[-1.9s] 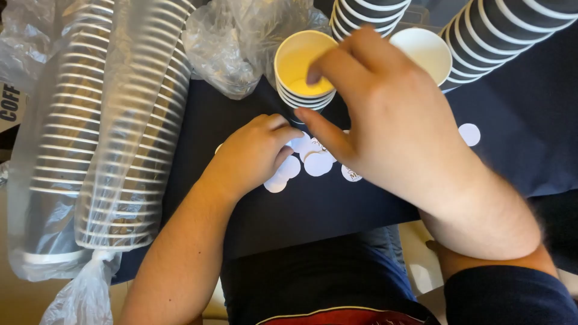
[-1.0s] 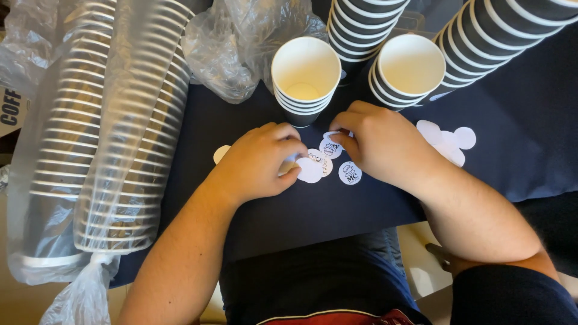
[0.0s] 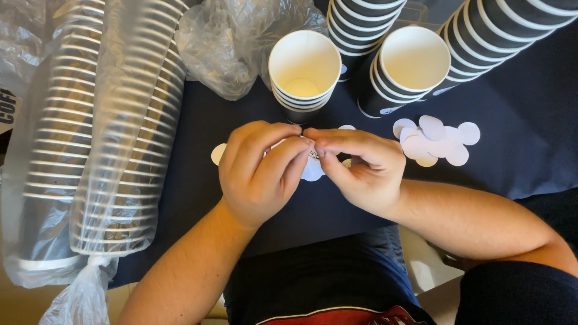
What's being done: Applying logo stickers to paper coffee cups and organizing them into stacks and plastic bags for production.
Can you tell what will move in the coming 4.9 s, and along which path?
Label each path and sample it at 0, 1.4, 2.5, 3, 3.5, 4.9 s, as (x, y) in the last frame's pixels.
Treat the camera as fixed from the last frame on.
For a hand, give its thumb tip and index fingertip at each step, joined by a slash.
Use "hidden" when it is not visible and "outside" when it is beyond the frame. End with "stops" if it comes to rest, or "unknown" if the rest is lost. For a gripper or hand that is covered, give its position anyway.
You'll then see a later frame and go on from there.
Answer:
round white MC logo sticker: (309, 144) (316, 155) (317, 154) (316, 149) (309, 150) (306, 139)
left hand: (307, 137)/(306, 143) (312, 155)/(308, 154) (308, 157)/(310, 151) (307, 153)/(308, 148) (302, 142)/(298, 139) (291, 136)/(284, 136)
right hand: (319, 149)/(318, 143) (326, 164)/(327, 154) (325, 169)/(326, 156) (323, 166)/(327, 152) (314, 165)/(317, 149) (326, 139)/(314, 111)

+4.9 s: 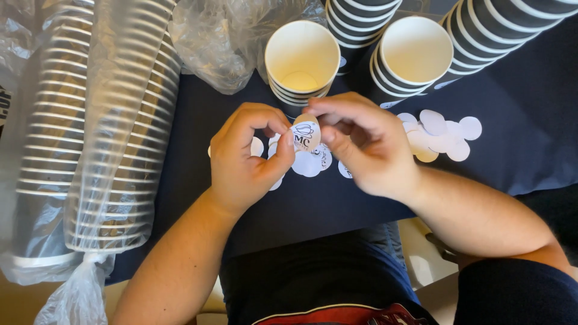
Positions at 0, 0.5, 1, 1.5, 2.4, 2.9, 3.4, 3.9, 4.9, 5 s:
pair of nested black paper cups: (302, 61) (302, 61) (302, 61) (302, 61) (253, 61) (268, 53) (278, 61) (279, 60) (272, 126) (273, 129)
black paper cup: (296, 107) (296, 107) (296, 107) (296, 107) (283, 120) (287, 118) (289, 126) (288, 127) (322, 155) (327, 157)
black paper cup: (299, 99) (299, 99) (299, 99) (299, 99) (264, 85) (274, 75) (283, 88) (282, 91) (303, 142) (305, 145)
round white MC logo sticker: (305, 134) (302, 128) (303, 130) (322, 104) (316, 125) (309, 135) (300, 138) (302, 139) (331, 176) (334, 180)
left hand: (290, 131)/(282, 131) (279, 125)/(282, 117) (285, 127)/(286, 124) (297, 122)/(250, 57) (262, 127)/(296, 100) (256, 109)/(306, 96) (255, 105)/(305, 88) (294, 136)/(305, 103) (302, 164)/(293, 92) (304, 169)/(298, 99)
right hand: (325, 134)/(313, 105) (323, 132)/(332, 125) (311, 141)/(312, 116) (343, 109)/(333, 103) (329, 131)/(325, 102) (323, 138)/(322, 118) (315, 142)/(334, 125) (309, 142)/(337, 127) (309, 181)/(315, 103) (312, 185)/(320, 104)

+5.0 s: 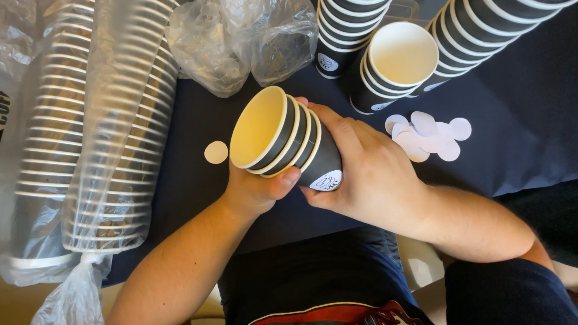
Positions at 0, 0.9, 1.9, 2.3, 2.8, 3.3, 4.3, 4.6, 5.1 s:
pair of nested black paper cups: (266, 131) (222, 118) (231, 65) (273, 72) stops
black paper cup: (320, 158) (326, 145) (411, 48) stops
black paper cup: (298, 146) (270, 130) (255, 111) (274, 111) stops
round white MC logo sticker: (325, 140) (325, 140) (325, 140) (322, 142) (318, 122) (307, 146) (325, 153) (325, 145) (322, 145)
left hand: (297, 169)/(291, 103) (254, 147)/(254, 88) (256, 104)/(222, 59) (280, 110)/(243, 61) (287, 130)/(279, 131) (299, 137)/(295, 138) (315, 159)/(312, 158) (299, 148)/(302, 143) (306, 152)/(307, 150)
right hand: (307, 186)/(312, 107) (315, 145)/(329, 100) (375, 106)/(404, 91) (333, 139)/(312, 119) (318, 123)/(310, 116) (311, 154)/(306, 137) (328, 158)/(326, 142) (332, 145)/(329, 136) (327, 145)/(324, 123)

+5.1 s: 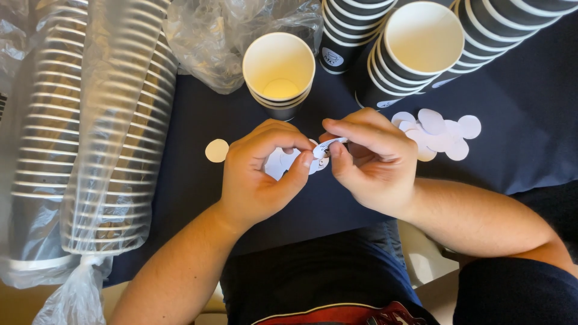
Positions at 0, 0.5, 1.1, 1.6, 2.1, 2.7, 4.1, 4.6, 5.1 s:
round white MC logo sticker: (328, 146) (327, 149) (322, 151) (324, 145) (322, 149) (320, 144) (310, 130) (333, 126) (340, 115)
left hand: (311, 153)/(311, 151) (308, 159)/(310, 160) (309, 162)/(308, 164) (313, 160)/(313, 160) (304, 161)/(306, 161) (308, 151)/(310, 152) (308, 145)/(301, 153) (290, 150)/(295, 147) (274, 133)/(253, 117)
right hand: (332, 146)/(329, 123) (328, 148)/(326, 125) (322, 151)/(312, 123) (326, 145)/(319, 116) (324, 148)/(320, 119) (320, 143)/(307, 114) (307, 156)/(314, 136) (341, 120)/(343, 94) (360, 117)/(362, 106)

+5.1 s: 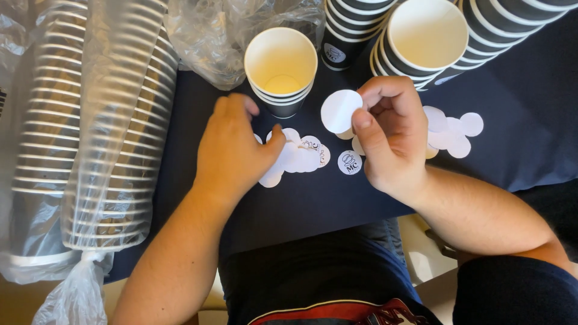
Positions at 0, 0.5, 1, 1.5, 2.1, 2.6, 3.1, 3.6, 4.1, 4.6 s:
pair of nested black paper cups: (281, 67) (290, 82) (247, 85) (270, 59) (295, 59) (297, 62) (308, 68) (311, 69) stops
black paper cup: (283, 108) (291, 124) (280, 127) (284, 117) (290, 116) (293, 117) (301, 122) (304, 120) stops
round white MC logo sticker: (341, 111) (353, 116) (341, 121) (343, 135) (324, 135) (326, 129) (318, 141) (321, 139) stops
left hand: (274, 130)/(254, 114) (295, 137)/(274, 89) (294, 144)/(304, 109) (268, 114)/(301, 89) (277, 108)/(306, 95) (284, 108)/(302, 97) (290, 112)/(303, 105) (310, 139)/(299, 100) (297, 134)/(293, 101) (301, 139)/(291, 99)
right hand: (362, 113)/(364, 102) (367, 117)/(314, 123) (361, 123)/(361, 98) (361, 139)/(345, 125) (334, 141)/(339, 118) (344, 122)/(339, 119) (331, 131)/(337, 112) (329, 135)/(348, 123) (336, 122)/(361, 128) (331, 130)/(366, 135)

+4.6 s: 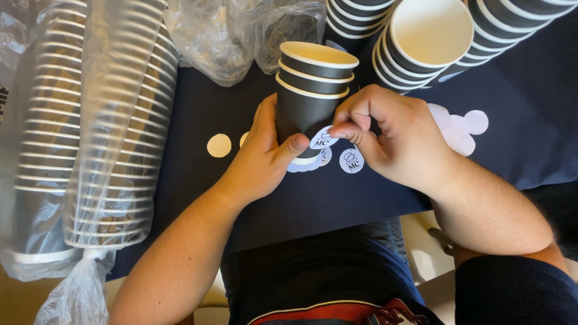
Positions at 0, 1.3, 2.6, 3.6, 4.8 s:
pair of nested black paper cups: (316, 68) (325, 86) (494, 118) (365, 249) (289, 150)
black paper cup: (307, 120) (320, 150) (331, 156) (456, 17) (440, 27)
round white MC logo sticker: (324, 138) (322, 163) (317, 195) hidden hidden
left hand: (303, 137)/(293, 97) (295, 167)/(312, 92) (297, 181)/(327, 119) (427, 70)/outside (287, 184)/(293, 128)
right hand: (333, 128)/(368, 134) (375, 136)/(370, 141) outside (408, 249)/(408, 264) (307, 186)/(300, 116)

